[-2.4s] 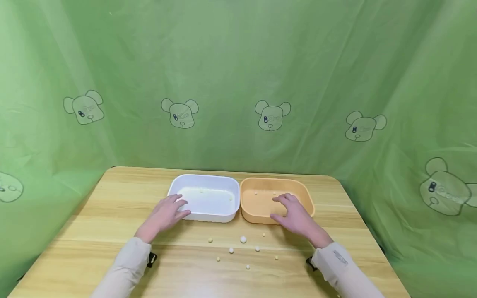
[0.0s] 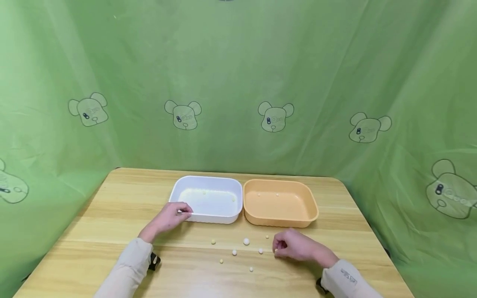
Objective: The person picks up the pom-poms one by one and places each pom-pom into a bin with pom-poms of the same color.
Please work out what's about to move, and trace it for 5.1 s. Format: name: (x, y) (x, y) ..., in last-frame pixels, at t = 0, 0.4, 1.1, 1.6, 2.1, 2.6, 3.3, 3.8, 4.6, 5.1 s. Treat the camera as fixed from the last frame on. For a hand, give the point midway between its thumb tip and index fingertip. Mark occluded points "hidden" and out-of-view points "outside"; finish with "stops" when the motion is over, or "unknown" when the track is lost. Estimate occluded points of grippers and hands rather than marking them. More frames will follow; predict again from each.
small yellow pom-pom: (277, 250) (271, 239) (255, 222) (248, 211) (243, 204) (237, 201) (233, 200) (229, 198) (227, 196) (225, 206)
right hand: (285, 250) (281, 239) (265, 222) (258, 212) (254, 203) (250, 201) (245, 200) (242, 198) (240, 197) (239, 194)

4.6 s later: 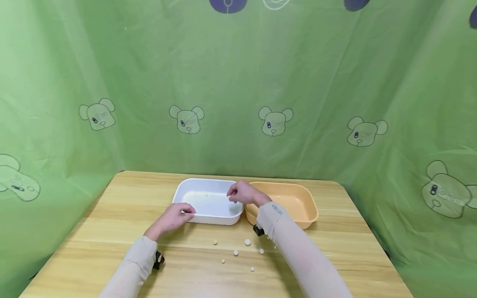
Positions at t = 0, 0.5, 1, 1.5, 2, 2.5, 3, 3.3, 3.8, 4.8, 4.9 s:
small yellow pom-pom: (229, 197) (226, 207) stops
right hand: (241, 198) (240, 195) (245, 194) (260, 199) (272, 215) (282, 232) (285, 239) (283, 239) (280, 240) stops

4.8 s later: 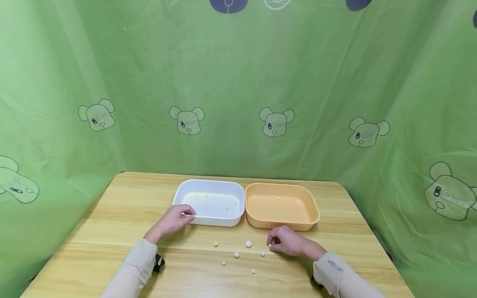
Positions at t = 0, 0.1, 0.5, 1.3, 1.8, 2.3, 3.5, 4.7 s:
small yellow pom-pom: (270, 245) (270, 245) (269, 243) (266, 238) (263, 232) (260, 225) (248, 210) (232, 201)
right hand: (280, 245) (280, 245) (280, 243) (276, 237) (274, 232) (270, 225) (258, 210) (244, 201)

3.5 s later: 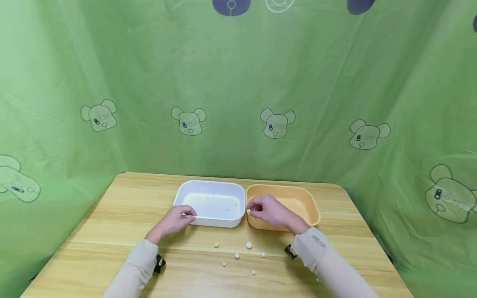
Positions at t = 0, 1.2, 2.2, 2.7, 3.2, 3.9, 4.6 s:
small yellow pom-pom: (249, 211) (233, 202) (231, 198) hidden hidden hidden hidden
right hand: (259, 211) (245, 202) (244, 198) (245, 195) (245, 197) (245, 223) (241, 254)

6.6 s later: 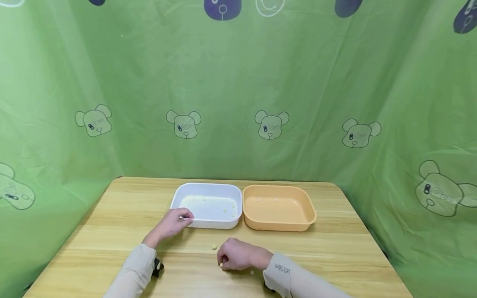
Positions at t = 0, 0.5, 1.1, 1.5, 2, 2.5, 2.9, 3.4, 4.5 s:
small yellow pom-pom: (221, 265) (220, 261) (222, 255) (223, 250) (226, 241) (231, 227) (233, 216) (233, 208) (228, 202)
right hand: (234, 264) (232, 261) (235, 254) (235, 249) (238, 240) (242, 228) (244, 217) (244, 209) (240, 202)

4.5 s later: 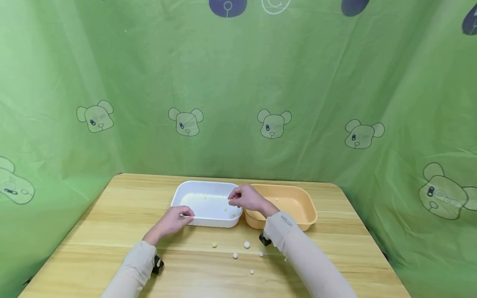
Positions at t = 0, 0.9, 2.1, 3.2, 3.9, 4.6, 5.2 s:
right hand: (241, 201) (241, 200) (243, 197) (238, 231) (232, 242) (229, 242) (226, 244)

